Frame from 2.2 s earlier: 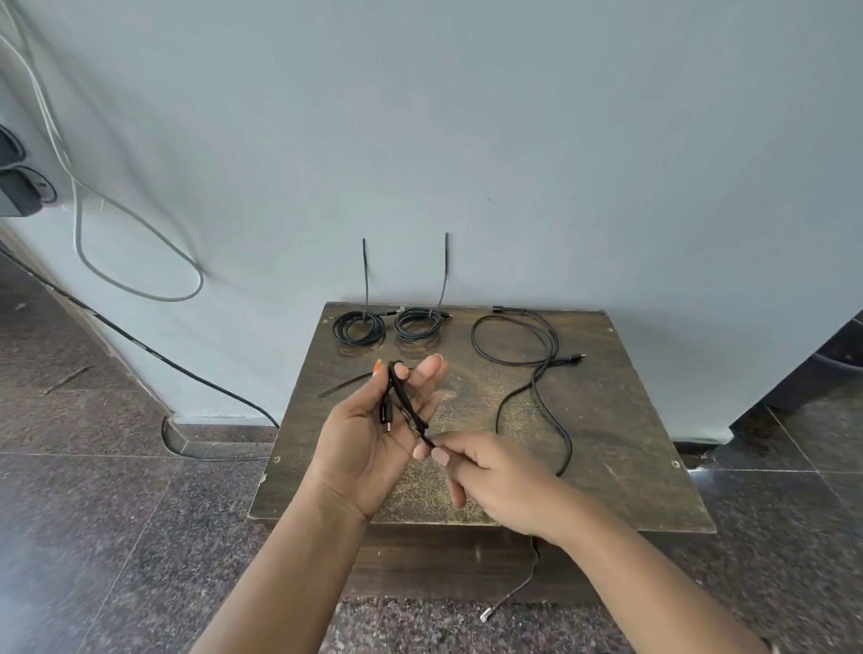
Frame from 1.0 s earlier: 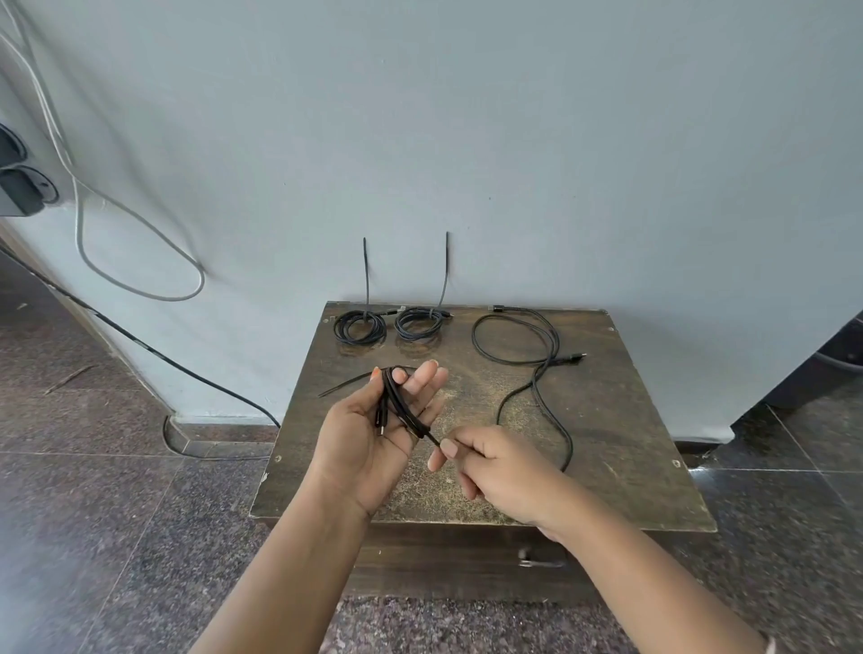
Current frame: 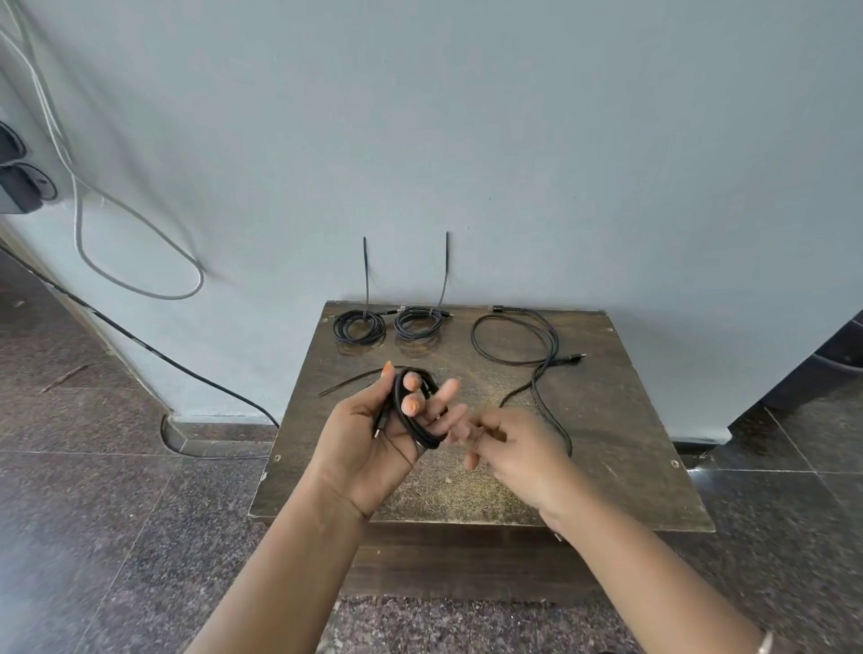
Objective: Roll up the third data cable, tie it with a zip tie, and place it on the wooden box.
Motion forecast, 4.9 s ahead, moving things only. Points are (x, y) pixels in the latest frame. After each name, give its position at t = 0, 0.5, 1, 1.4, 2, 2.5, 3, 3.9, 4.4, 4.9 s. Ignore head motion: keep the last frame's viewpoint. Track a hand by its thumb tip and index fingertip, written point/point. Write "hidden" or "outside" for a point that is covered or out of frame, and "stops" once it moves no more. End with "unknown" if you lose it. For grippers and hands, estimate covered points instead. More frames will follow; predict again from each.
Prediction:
black data cable: (410, 410) (443, 421) (444, 439) (453, 439) (435, 446) (372, 419) (350, 381) (350, 338) (373, 345) (375, 348)
black zip tie: (377, 382) (377, 382) (377, 382) (377, 382) (377, 382) (402, 375) (389, 367) (438, 364) (413, 382) (408, 394)
left hand: (397, 361)/(423, 382) (443, 392)/(449, 425) (446, 404)/(472, 452) (441, 397)/(463, 429) (431, 391)/(433, 430) (358, 372)/(366, 403) (321, 343)/(345, 376) (334, 339)/(353, 364) (366, 347)/(375, 372) (375, 339)/(392, 368)
right hand: (454, 419)/(444, 434) (433, 456)/(432, 469) (464, 411)/(455, 401) (464, 410)/(450, 395) (446, 409)/(434, 397) (432, 391)/(418, 381) (426, 384)/(415, 382) (499, 408)/(491, 401) (460, 421)/(454, 413) (451, 431)/(446, 420)

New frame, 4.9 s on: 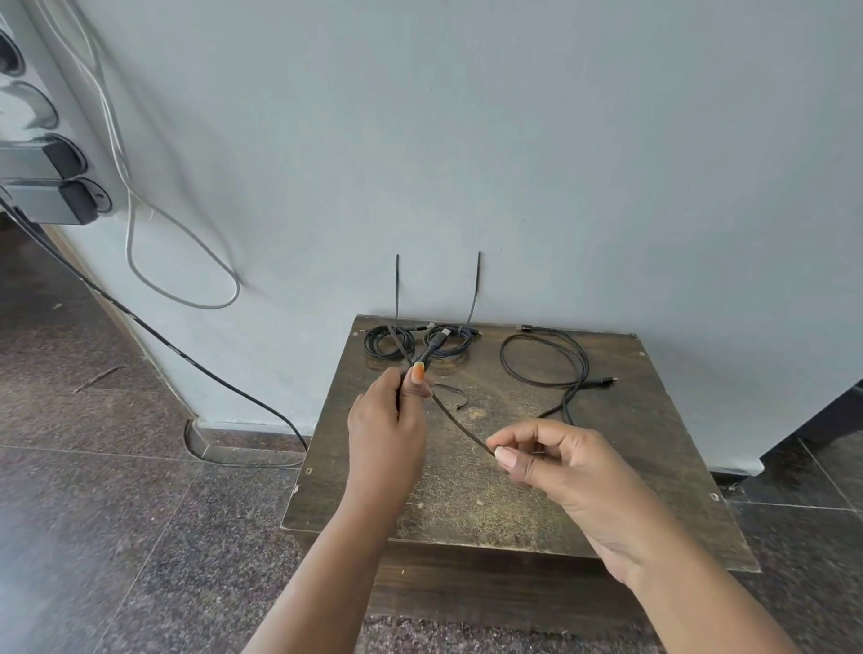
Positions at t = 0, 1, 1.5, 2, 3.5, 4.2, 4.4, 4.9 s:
black data cable: (414, 367) (511, 437) (517, 457) (518, 469) (509, 468) (497, 465) (512, 474) (518, 469)
black zip tie: (449, 415) (539, 432) (537, 445) (539, 445) (536, 493) (526, 496) (525, 443) (535, 436)
left hand: (414, 357)/(430, 387) (517, 440)/(498, 462) (528, 455)/(514, 472) (541, 461)/(523, 491) (532, 461)/(514, 490) (520, 456)/(504, 484) (512, 453)/(488, 481) (518, 445)/(495, 478)
right hand: (490, 454)/(486, 442) (542, 391)/(545, 378) (534, 397)/(538, 389) (546, 393)/(548, 383) (515, 428)/(514, 432) (510, 437)/(513, 440) (522, 415)/(526, 419) (533, 408)/(542, 412)

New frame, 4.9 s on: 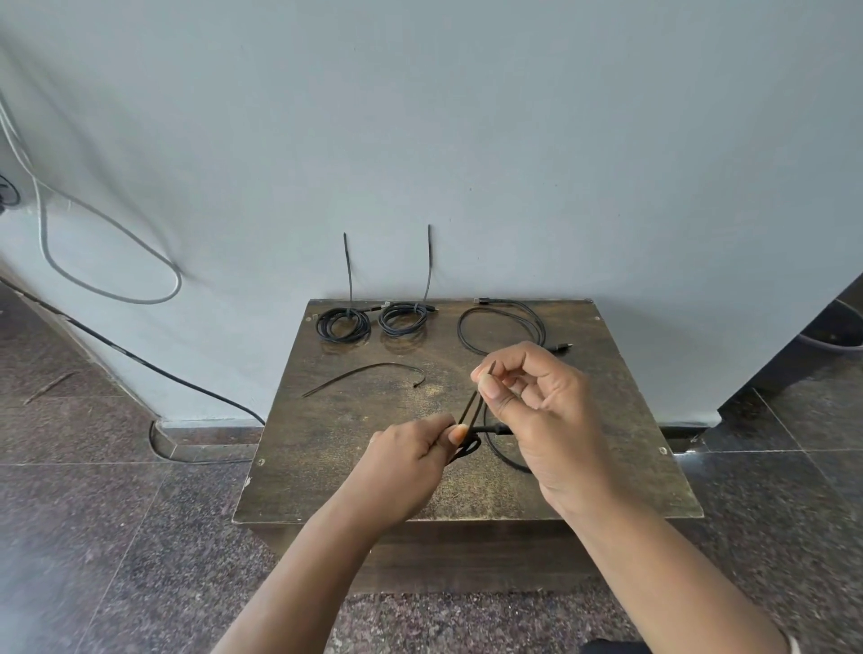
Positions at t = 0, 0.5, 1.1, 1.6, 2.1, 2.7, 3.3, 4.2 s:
black data cable: (467, 441) (477, 453) (429, 429) (434, 435) (435, 440) (462, 475) (426, 422) (456, 317)
black zip tie: (475, 407) (510, 382) (501, 402) (512, 433) (512, 423) (516, 381) (427, 356) (485, 256)
left hand: (466, 418)/(444, 452) (471, 432)/(457, 463) (455, 415)/(432, 438) (454, 423)/(457, 405) (459, 438)/(449, 435) (472, 456)/(471, 431) (432, 396)/(428, 381) (391, 356)/(388, 349)
right hand: (474, 379)/(482, 382) (538, 330)/(541, 338) (447, 405)/(445, 401) (452, 405)/(451, 399) (465, 408)/(461, 410) (464, 401)/(463, 405) (436, 424)/(440, 398) (462, 322)/(466, 319)

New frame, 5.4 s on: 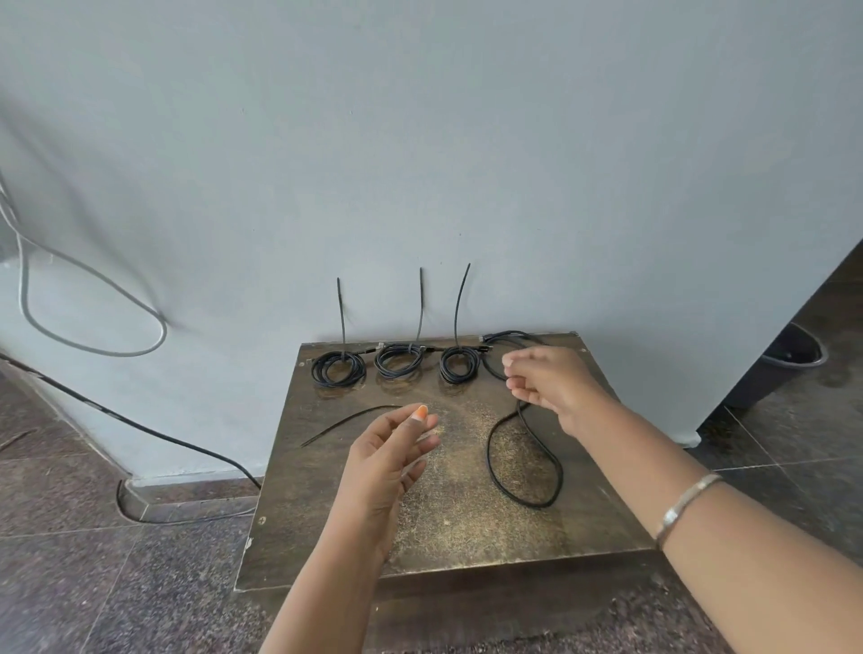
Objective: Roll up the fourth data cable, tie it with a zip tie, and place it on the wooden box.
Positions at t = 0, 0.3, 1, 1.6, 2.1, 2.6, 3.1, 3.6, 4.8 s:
black data cable: (519, 409) (519, 409) (524, 412) (539, 442) (567, 437) (511, 412) (493, 491) (524, 486) (466, 485)
left hand: (428, 411)/(429, 404) (478, 437)/(475, 431) (488, 461)/(490, 454) (483, 460)/(439, 385) (496, 459)/(500, 491) (456, 426)/(485, 427) (436, 416)/(450, 423) (486, 452)/(483, 461) (393, 400)/(415, 403)
right hand: (509, 363)/(502, 360) (549, 397)/(544, 390) (542, 441)/(532, 415) (564, 487)/(545, 477) (587, 430)/(555, 418) (499, 411)/(483, 403) (482, 514)/(454, 510) (527, 477)/(505, 513) (449, 568)/(441, 577)

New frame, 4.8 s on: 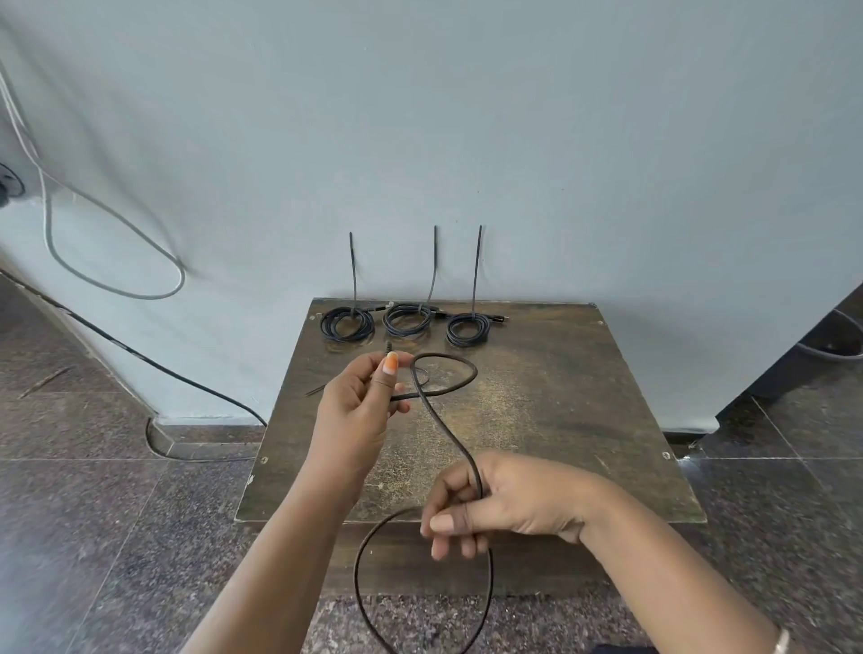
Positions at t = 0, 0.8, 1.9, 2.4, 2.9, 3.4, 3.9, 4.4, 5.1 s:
black data cable: (452, 438) (456, 496) (421, 452) (459, 424) (447, 425) (412, 397) (344, 371) (339, 372) (425, 406)
left hand: (391, 353)/(413, 358) (456, 419)/(479, 442) (397, 360)/(421, 369) (442, 383)/(460, 432) (434, 379)/(441, 414) (381, 356)/(382, 381) (309, 338)/(310, 358) (311, 337)/(313, 356) (410, 365)/(425, 390)
right hand: (432, 517)/(424, 524) (488, 409)/(475, 397) (426, 469)/(406, 475) (482, 390)/(473, 387) (467, 412)/(440, 391) (455, 437)/(434, 423) (497, 428)/(497, 429) (517, 427)/(494, 435) (470, 386)/(462, 371)

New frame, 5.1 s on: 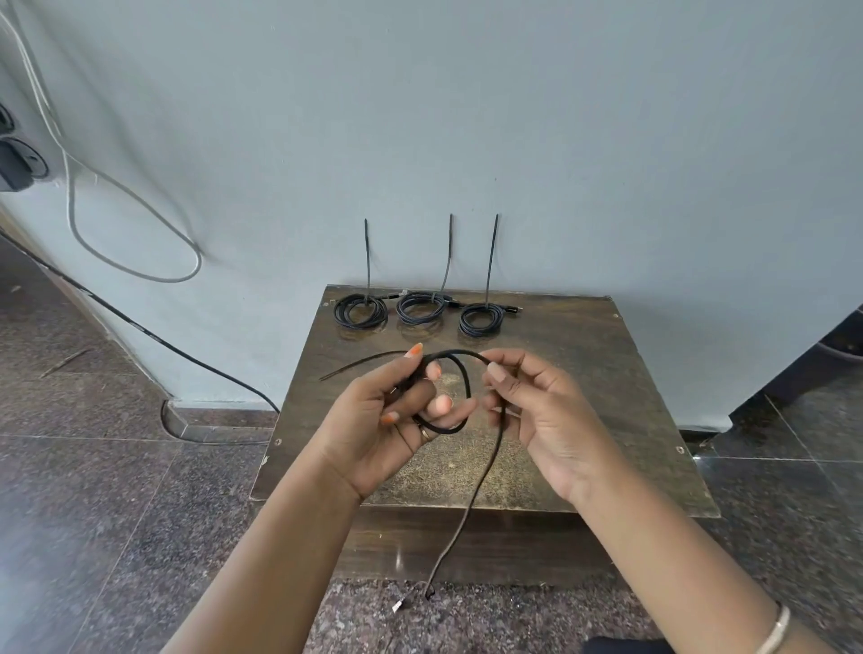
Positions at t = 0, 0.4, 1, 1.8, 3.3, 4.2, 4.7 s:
black data cable: (440, 391) (438, 392) (450, 399) (414, 380) (430, 391) stops
left hand: (426, 350)/(441, 375) (430, 357)/(458, 362) (459, 372)/(479, 399) (397, 342)/(437, 342) (429, 360)/(456, 377) (403, 347)/(430, 364) (417, 355)/(441, 371)
right hand: (486, 372)/(478, 358) (464, 406)/(446, 421) (459, 395)/(462, 433) (445, 428)/(421, 426) (454, 390)/(447, 423) (458, 410)/(438, 416) (439, 422)/(432, 418)

